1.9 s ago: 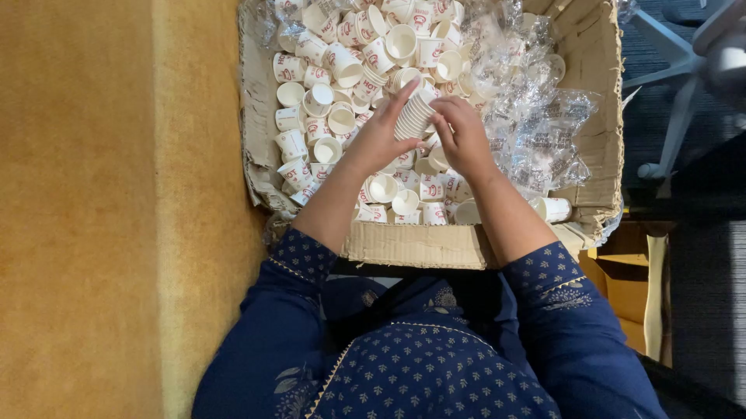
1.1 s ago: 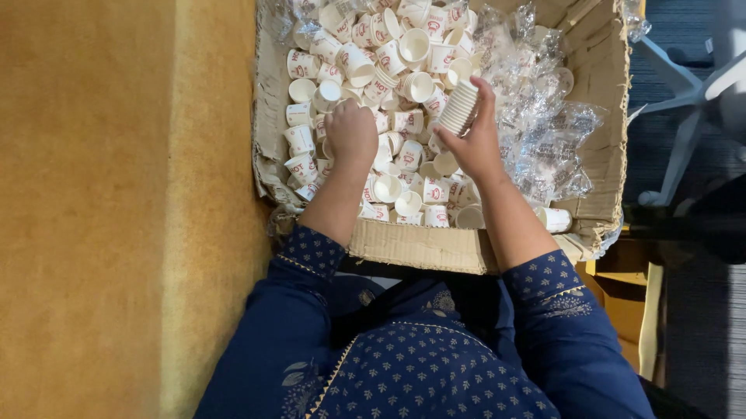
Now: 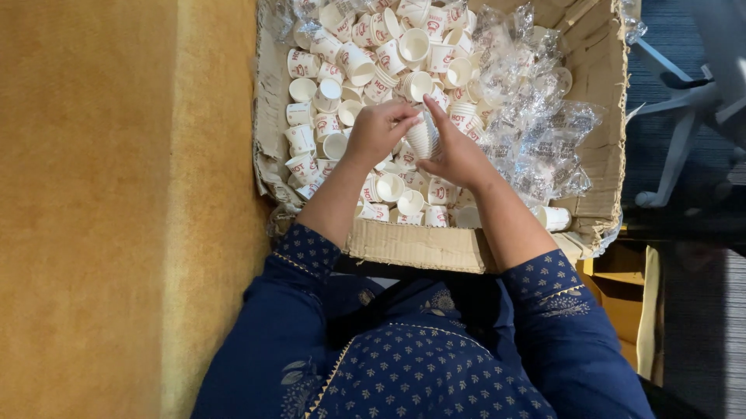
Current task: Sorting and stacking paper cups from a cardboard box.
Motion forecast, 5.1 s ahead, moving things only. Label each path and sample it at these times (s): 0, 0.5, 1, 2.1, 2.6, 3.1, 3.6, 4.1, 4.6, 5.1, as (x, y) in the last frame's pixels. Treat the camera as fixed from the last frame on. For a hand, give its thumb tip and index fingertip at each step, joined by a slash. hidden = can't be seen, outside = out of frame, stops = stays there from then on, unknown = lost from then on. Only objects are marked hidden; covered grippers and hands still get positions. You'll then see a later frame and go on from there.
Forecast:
stack of nested paper cups: (421, 135) (443, 118) (440, 120) (441, 120) (443, 120) (443, 121) (444, 121) (416, 146) (439, 121) (427, 132)
white paper cup with red print: hidden hidden (338, 101) (391, 116) (394, 119) (391, 111) (388, 116) (404, 109) hidden hidden
white paper cup with red print: hidden hidden hidden hidden hidden (357, 94) (357, 94) (357, 94) (351, 95) (393, 102)
left hand: (416, 120)/(416, 112) (363, 115)/(362, 96) (337, 111)/(328, 85) (403, 130)/(386, 99) (404, 130)/(390, 105) (400, 120)/(388, 90) (404, 121)/(388, 93) (415, 118)/(402, 97) (374, 106)/(368, 106) (389, 103)/(382, 91)
right hand: (418, 168)/(429, 96) (430, 147)/(453, 88) (425, 149)/(448, 88) (426, 150)/(450, 88) (427, 148)/(452, 86) (428, 150)/(453, 88) (429, 150)/(454, 88) (411, 179)/(422, 104) (423, 152)/(449, 92) (421, 166)/(435, 93)

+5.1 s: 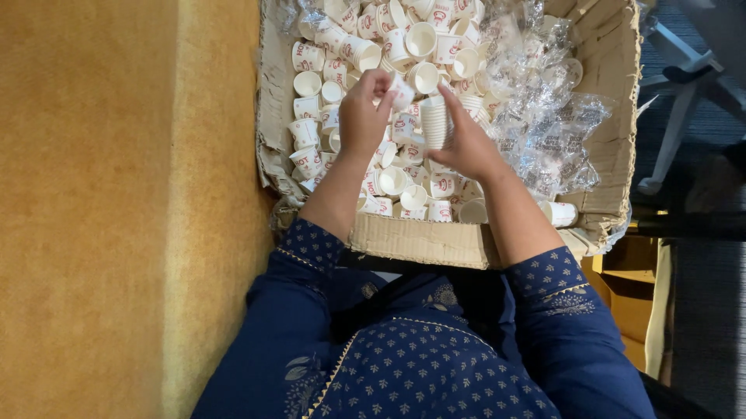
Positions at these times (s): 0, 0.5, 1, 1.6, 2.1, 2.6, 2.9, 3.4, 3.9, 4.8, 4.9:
stack of nested paper cups: (434, 122) (431, 131) (433, 125) (424, 93) (436, 126) (427, 100) (427, 100) (435, 112) (433, 110) (443, 134) (439, 137)
white paper cup with red print: (399, 91) (417, 102) hidden hidden hidden hidden hidden hidden hidden hidden hidden
white paper cup with red print: hidden hidden hidden (457, 146) (469, 107) hidden hidden hidden hidden hidden hidden
white paper cup with red print: hidden hidden hidden hidden (427, 157) (425, 151) (445, 129) (468, 88) hidden hidden hidden
left hand: (395, 92)/(388, 80) (411, 99)/(410, 87) (427, 111)/(428, 93) (435, 133)/(414, 57) (433, 157)/(448, 91) (435, 127)/(429, 67) (433, 126)/(430, 67) (440, 142)/(442, 79) (434, 139)/(442, 79) (447, 165)/(459, 98) (445, 170)/(458, 101)
right hand: (427, 157)/(443, 82) (430, 167)/(437, 88) (426, 157)/(439, 86) (459, 126)/(465, 121) (482, 95)/(477, 91) (426, 148)/(429, 136) (450, 130)/(452, 104) (468, 105)/(465, 100) (450, 131)/(454, 120) (463, 125)/(466, 99) (459, 129)/(458, 97)

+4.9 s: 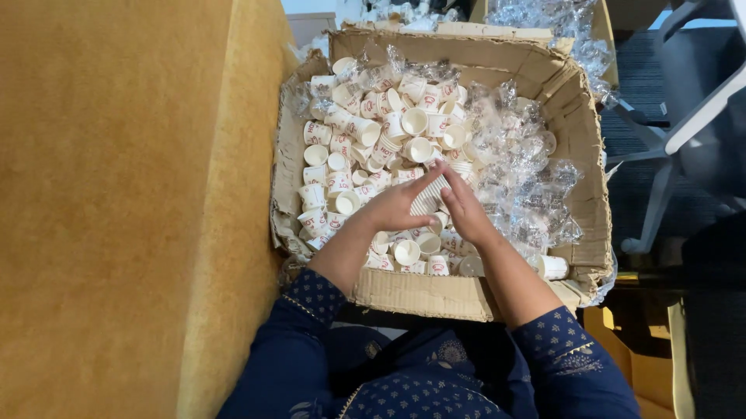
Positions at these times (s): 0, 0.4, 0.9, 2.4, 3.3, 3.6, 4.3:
stack of nested paper cups: (428, 194) (426, 183) (422, 172) (432, 179) (464, 161) (419, 199) (526, 147)
white paper cup with red print: (432, 223) (430, 221) (438, 209) hidden hidden hidden hidden
white paper cup with red print: hidden hidden hidden hidden (403, 177) (410, 159) hidden
left hand: (435, 223)/(441, 164) (431, 207)/(438, 160) (425, 194)/(426, 145) (425, 184)/(420, 152) (405, 197)/(401, 169) (409, 158)/(406, 145) (422, 181)/(422, 160)
right hand: (444, 187)/(443, 160) (432, 244)/(429, 235) (450, 197)/(444, 194) (410, 211)/(452, 148) (446, 176)/(505, 132) (416, 229)/(423, 162) (489, 154)/(573, 143)

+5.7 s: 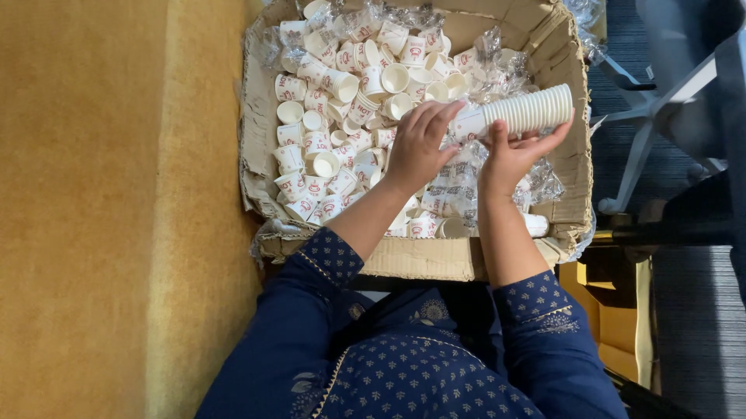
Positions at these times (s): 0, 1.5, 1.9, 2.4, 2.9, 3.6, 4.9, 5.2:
stack of nested paper cups: (513, 114) (472, 118) (476, 119) (455, 122) (449, 150) (452, 147) (447, 125) (450, 137)
clear printed plastic sleeve: (457, 157) (446, 143) (447, 142) (438, 139) (453, 153) (456, 146) (462, 128) (460, 134)
left hand: (459, 149)/(461, 103) (463, 144)/(454, 106) (461, 145)/(445, 93) (451, 149)/(439, 114) (462, 153)/(462, 129) (454, 156)/(459, 123) (458, 142)/(439, 97) (447, 134)/(444, 105)
right hand: (500, 122)/(572, 117) (463, 136)/(512, 104) (458, 138)/(518, 104) (484, 128)/(484, 114) (457, 139)/(478, 124) (456, 139)/(457, 139) (459, 147)/(462, 135) (459, 143)/(466, 137)

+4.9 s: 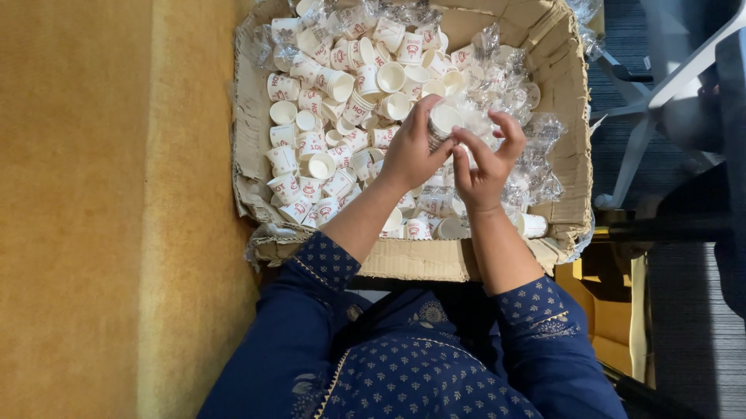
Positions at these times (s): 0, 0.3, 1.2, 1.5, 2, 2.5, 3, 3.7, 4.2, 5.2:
stack of nested paper cups: (442, 123) (445, 135) (444, 168) (440, 183) (433, 178) (445, 136) (443, 131) (434, 134) (434, 130) (426, 114)
clear printed plastic sleeve: (457, 126) (455, 131) (445, 163) (439, 186) (433, 178) (450, 134) (463, 139) (456, 144) (451, 135) (442, 120)
left hand: (453, 140)/(434, 95) (441, 132)/(438, 102) (460, 138)/(453, 133) (457, 134)/(446, 141) (441, 122)/(442, 104) (454, 146)/(448, 100) (453, 155)/(453, 113) (427, 157)/(444, 121) (430, 152)/(440, 113) (437, 132)/(421, 90)
right hand: (454, 145)/(457, 133) (454, 141)/(461, 135) (471, 137)/(477, 135) (472, 141)/(474, 136) (479, 134)/(486, 120) (458, 143)/(467, 137) (504, 142)/(512, 138) (506, 127)/(511, 123) (467, 132)/(476, 125) (427, 204)/(422, 186)

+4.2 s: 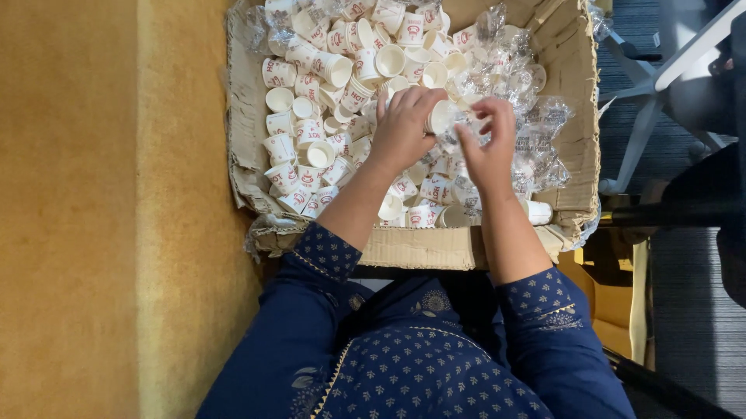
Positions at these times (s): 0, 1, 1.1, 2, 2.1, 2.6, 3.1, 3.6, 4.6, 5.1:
stack of nested paper cups: (435, 115) (426, 99) (431, 103) (431, 120) (420, 121) (434, 121) (437, 128) (435, 130) (440, 128) (439, 142)
clear printed plastic sleeve: (452, 121) (443, 105) (446, 109) (452, 126) (455, 126) (452, 122) (452, 129) (451, 129) (454, 131) (460, 148)
white paper cup with red print: (435, 189) (429, 189) (427, 188) (472, 149) (479, 143) (516, 111) (466, 128) (461, 124) hidden hidden
left hand: (430, 139)/(441, 97) (438, 118)/(421, 73) (439, 124)/(431, 78) (431, 136)/(449, 102) (424, 128)/(442, 102) (434, 139)/(439, 97) (444, 150)/(443, 105) (443, 150)/(445, 109) (437, 152)/(447, 105) (441, 166)/(460, 123)
right hand: (469, 117)/(478, 110) (427, 192)/(422, 174) (429, 186)/(422, 178) (464, 126)/(470, 127) (475, 121)/(481, 123) (516, 126)/(522, 116) (487, 134)/(480, 119) (477, 131)/(477, 112) (465, 132)/(470, 131) (463, 140)/(470, 133)

